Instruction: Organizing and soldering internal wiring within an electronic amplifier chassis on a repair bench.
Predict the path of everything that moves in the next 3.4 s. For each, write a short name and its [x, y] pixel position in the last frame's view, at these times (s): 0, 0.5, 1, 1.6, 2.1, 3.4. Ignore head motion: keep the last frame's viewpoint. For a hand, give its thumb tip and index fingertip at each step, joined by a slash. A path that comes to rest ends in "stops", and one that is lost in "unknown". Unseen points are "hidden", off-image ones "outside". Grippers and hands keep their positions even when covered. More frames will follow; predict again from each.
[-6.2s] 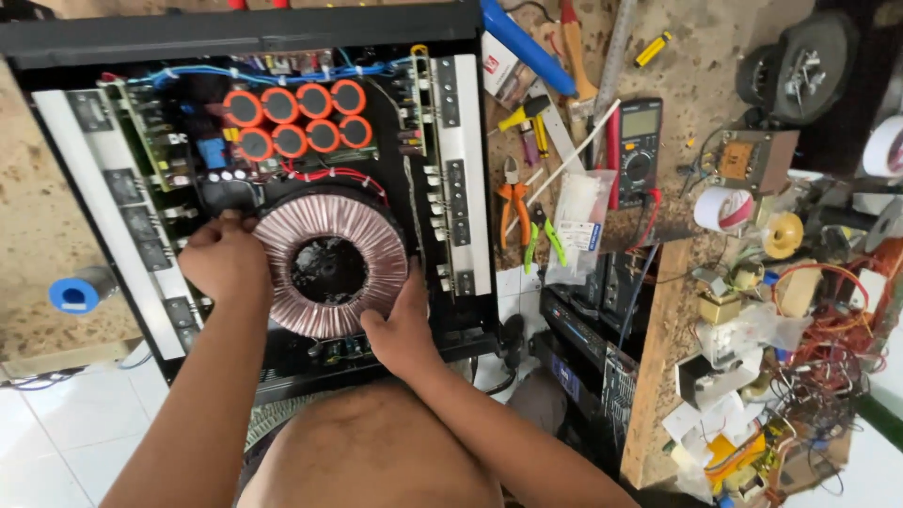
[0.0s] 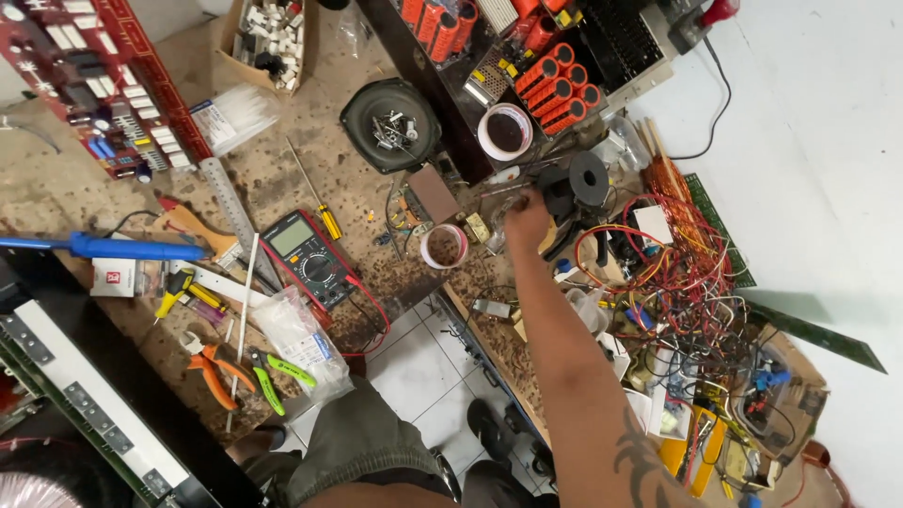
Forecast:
open black amplifier chassis: [71, 416] [71, 416] [71, 416] [58, 445] [70, 429] [63, 429]
long metal bolt: hidden hidden [554, 226] [346, 406] hidden hidden
right hand: [520, 202]/[519, 196] [530, 209]/[526, 208] [561, 220]/[564, 214] [316, 375]/[312, 373] [215, 472]/[229, 474] [205, 491]/[215, 496]

